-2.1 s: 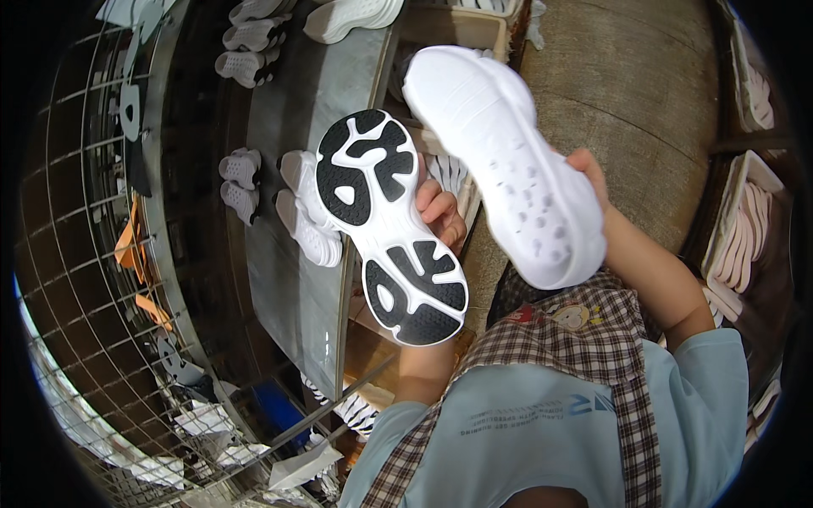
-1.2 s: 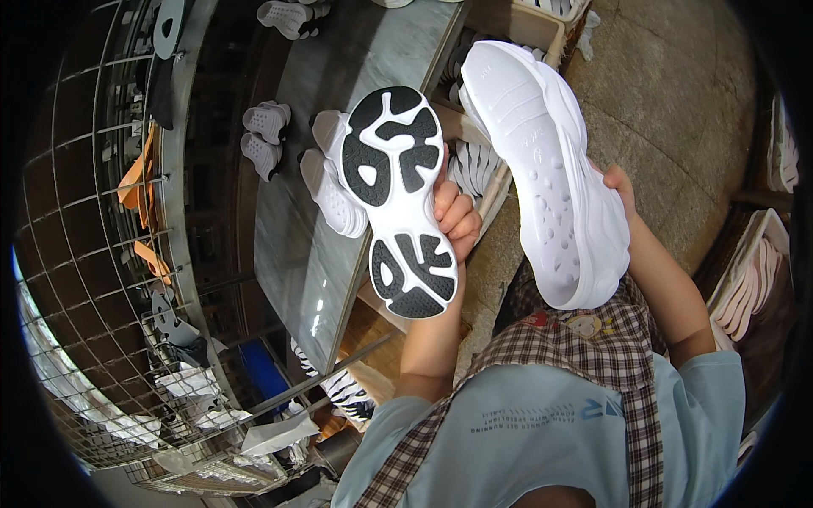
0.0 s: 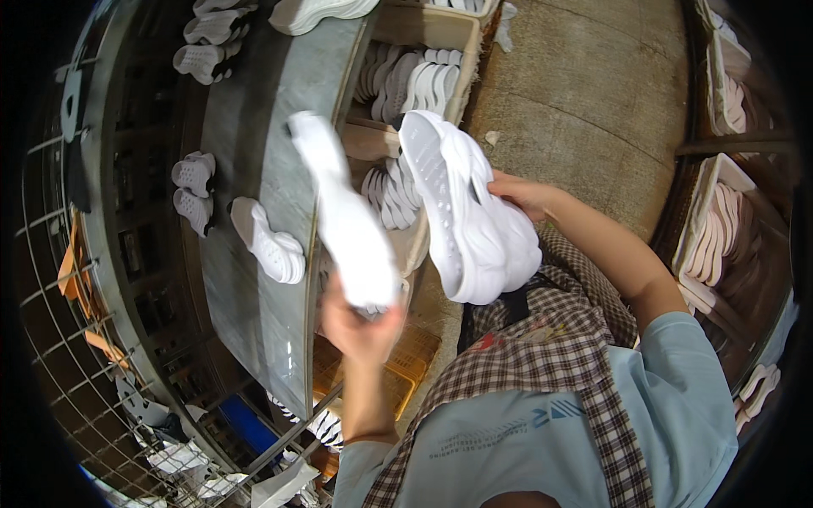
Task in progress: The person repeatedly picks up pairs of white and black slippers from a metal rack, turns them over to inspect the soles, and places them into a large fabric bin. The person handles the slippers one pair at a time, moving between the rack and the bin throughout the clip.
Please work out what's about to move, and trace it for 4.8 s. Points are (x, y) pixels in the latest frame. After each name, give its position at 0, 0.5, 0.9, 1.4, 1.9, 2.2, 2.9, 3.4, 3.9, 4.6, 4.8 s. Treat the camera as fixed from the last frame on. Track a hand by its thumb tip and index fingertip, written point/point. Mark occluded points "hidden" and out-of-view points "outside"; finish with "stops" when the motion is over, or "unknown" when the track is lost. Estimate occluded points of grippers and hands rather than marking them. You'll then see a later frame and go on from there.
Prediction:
stack of white soles with black patterned tread: (467, 210) (530, 271) (466, 277) (320, 171) (339, 166) (337, 163) (370, 138) hidden hidden hidden hidden
small stack of white soles: (347, 216) (512, 277) (439, 298) (345, 169) (371, 168) (368, 165) hidden hidden hidden hidden hidden
stack of white soles with black patterned tread: (193, 211) (193, 211) (193, 211) (193, 211) (193, 211) (193, 211) (193, 211) (200, 221) (182, 233) (182, 180) (185, 169)
left hand: (403, 292)/(357, 266) (445, 263)/(459, 210) (408, 309)/(405, 305) (329, 193)/(310, 190) (362, 201)/(339, 184) (360, 189)/(337, 184) (462, 283)/(457, 247) (200, 242)/(204, 242) (201, 247)/(204, 239) (194, 185)/(198, 182) (201, 171)/(208, 169)
right hand: (484, 187)/(462, 172) (518, 236)/(499, 244) (481, 190)/(480, 187) (429, 180)/(428, 168) (442, 174)/(438, 166) (438, 178)/(436, 168) (502, 273)/(503, 268) (590, 243)/(592, 237) (540, 254)/(541, 248) (548, 260)/(551, 256) (524, 231)/(528, 225)

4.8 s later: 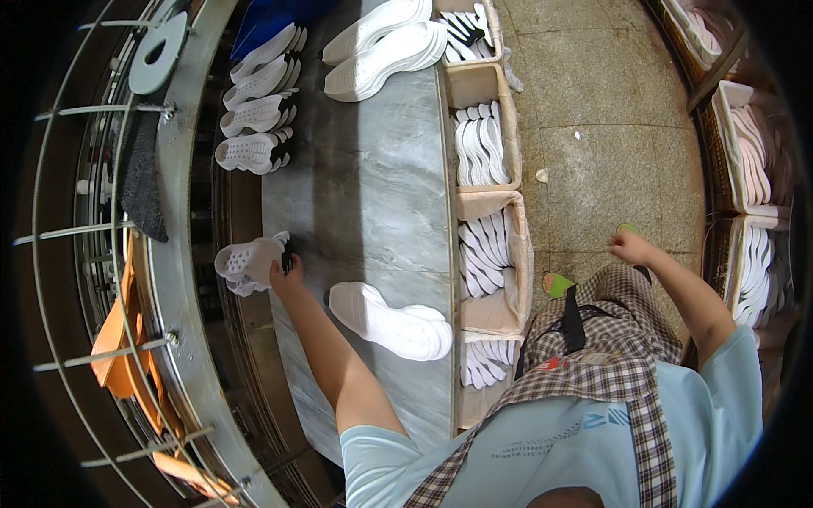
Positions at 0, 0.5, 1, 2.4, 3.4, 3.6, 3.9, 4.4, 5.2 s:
stack of white soles with black patterned tread: (253, 262) (416, 272) (468, 260) (551, 257) (504, 251) (547, 255) (558, 272) (504, 329) (491, 346)
small stack of white soles with black tread: (259, 276) (475, 252) (535, 234) (606, 239) (568, 194) (597, 218) (605, 235) (618, 215) (583, 253)
left hand: (271, 262)/(278, 261) (438, 349)/(443, 331) (453, 281)/(453, 255) (540, 276)/(552, 258) (490, 289)/(491, 247) (519, 295)/(519, 253) (517, 287)/(521, 243) (486, 298)/(513, 228) (480, 330)/(511, 267)
right hand: (611, 252)/(611, 246) (474, 220)/(445, 231) (549, 237)/(523, 190) (618, 237)/(595, 212) (614, 260)/(577, 166) (624, 200)/(593, 179) (657, 233)/(603, 218) (673, 231)/(594, 199) (652, 245)/(578, 228)

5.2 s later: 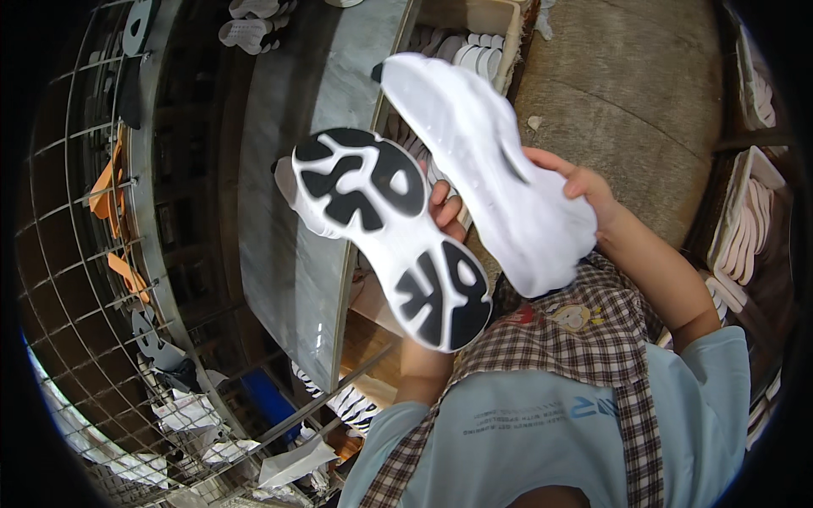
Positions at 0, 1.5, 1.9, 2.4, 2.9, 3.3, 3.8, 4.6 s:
small stack of white soles: (300, 201) (300, 201) (311, 196) (479, 196) (438, 183) (430, 141) (364, 146) (378, 146)
stack of white soles with black patterned tread: (394, 239) (477, 197) (486, 190) (516, 186) (466, 180) (415, 166) (348, 164) (376, 160)
small stack of white soles with black tread: (489, 175) (512, 194) (520, 204) (533, 211) (484, 204) (416, 168) (365, 161) hidden
left hand: (378, 216)/(420, 168) (401, 193)/(373, 181) (306, 205)/(298, 200) (456, 208)/(461, 187) (469, 202)/(459, 195) (403, 163)/(382, 156) (345, 155)/(327, 137) (374, 160)/(351, 153)
right hand: (567, 196)/(502, 155) (495, 187)/(489, 157) (503, 183)/(496, 159) (520, 183)/(513, 149) (474, 182)/(468, 156) (421, 163)/(435, 146) (356, 163)/(364, 152) (417, 181)/(406, 172)

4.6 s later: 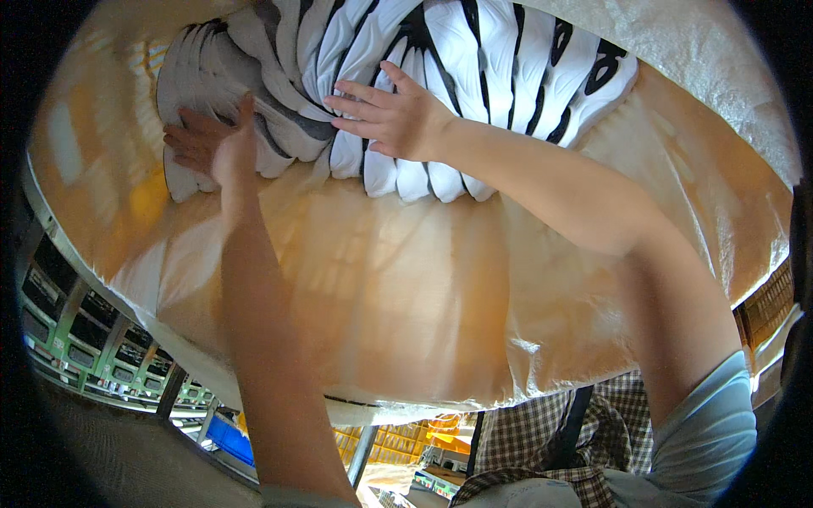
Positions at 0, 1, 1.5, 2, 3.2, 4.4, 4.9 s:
small stack of white soles: (191, 114) (231, 59) (236, 84) (172, 213) hidden hidden hidden
stack of white soles with black patterned tread: (241, 108) (257, 88) (247, 94) (259, 209) hidden hidden hidden
left hand: (244, 95)/(178, 103) (215, 77)/(171, 102) (221, 76)/(183, 86) (405, 222)/(390, 210) unknown
right hand: (374, 143)/(341, 122) (377, 139)/(352, 120) (375, 131)/(337, 106) (480, 356)/(473, 333) (748, 388)/(755, 367) unknown

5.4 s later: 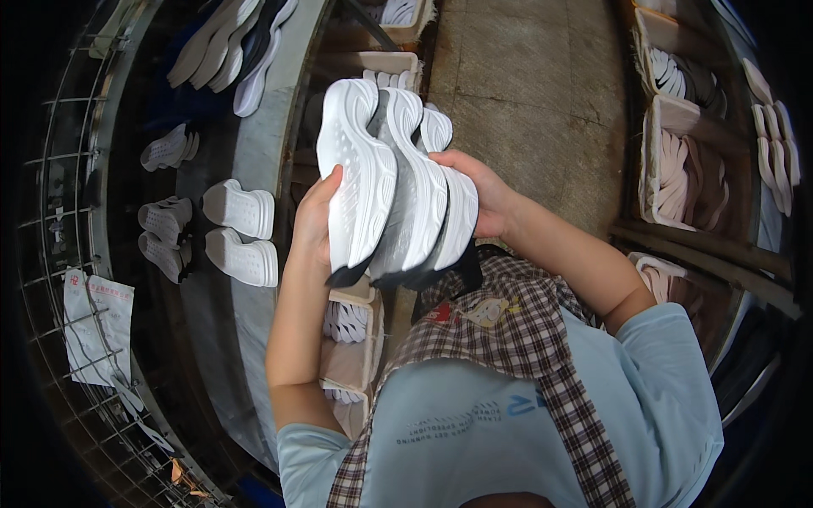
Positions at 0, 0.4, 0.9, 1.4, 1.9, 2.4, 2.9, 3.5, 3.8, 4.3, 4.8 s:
stack of three white soles with black oval pads: (396, 184) (414, 200) (403, 185) (360, 152) (350, 143) (348, 146) (344, 151) (375, 177) (383, 170) (382, 177) (376, 171)
left hand: (339, 169)/(364, 165) (379, 182)/(403, 181) (362, 178)/(380, 165) (330, 168)/(353, 145) (314, 151)/(346, 126) (313, 151)/(345, 124) (305, 156)/(339, 126) (306, 170)/(342, 139) (323, 165)/(361, 143) (332, 167)/(371, 150) (333, 182)/(374, 158)
right hand: (433, 155)/(397, 176) (451, 166)/(423, 197) (443, 148)/(412, 165) (422, 154)/(406, 115) (411, 206)/(407, 135) (413, 213)/(407, 137) (415, 219)/(411, 143) (438, 146)/(405, 100) (449, 141)/(406, 119) (458, 155)/(414, 131) (458, 190)/(432, 149)

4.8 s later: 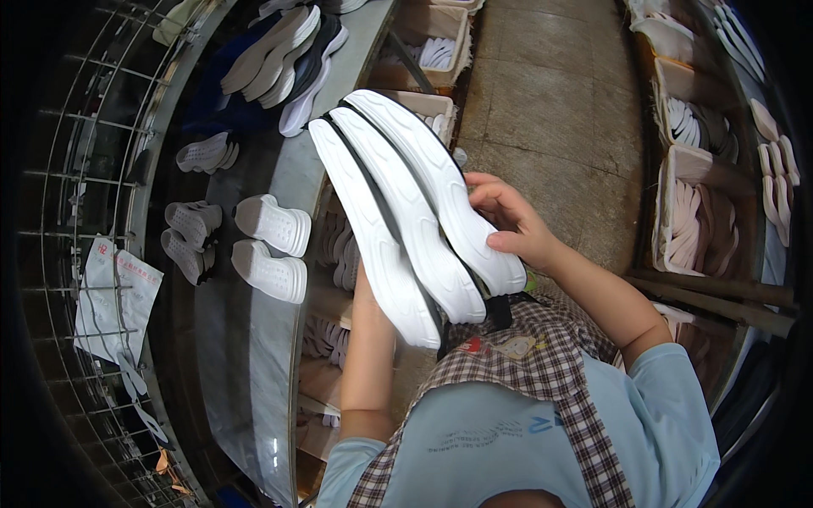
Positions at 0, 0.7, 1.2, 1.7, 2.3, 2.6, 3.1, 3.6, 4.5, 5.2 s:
stack of three white soles with black oval pads: (417, 216) (405, 224) (399, 233) (419, 215) (397, 231) (289, 242) (253, 218) stops
left hand: (373, 221)/(411, 202) (331, 250)/(384, 215) (337, 240)/(363, 201) (322, 246)/(344, 204) (364, 239)/(355, 211) (270, 263)/(257, 236) (231, 224)/(222, 218) (205, 157)/(215, 160) (209, 154)/(211, 156) (174, 196)/(197, 179)
right hand: (490, 241)/(469, 201) (538, 173)/(471, 161) (485, 216)/(435, 194) (497, 185)/(449, 194) (442, 223)/(413, 209) (325, 213)/(309, 204) (276, 203)/(275, 207) (365, 218)/(363, 217) (428, 256)/(427, 254) (395, 198)/(392, 188)

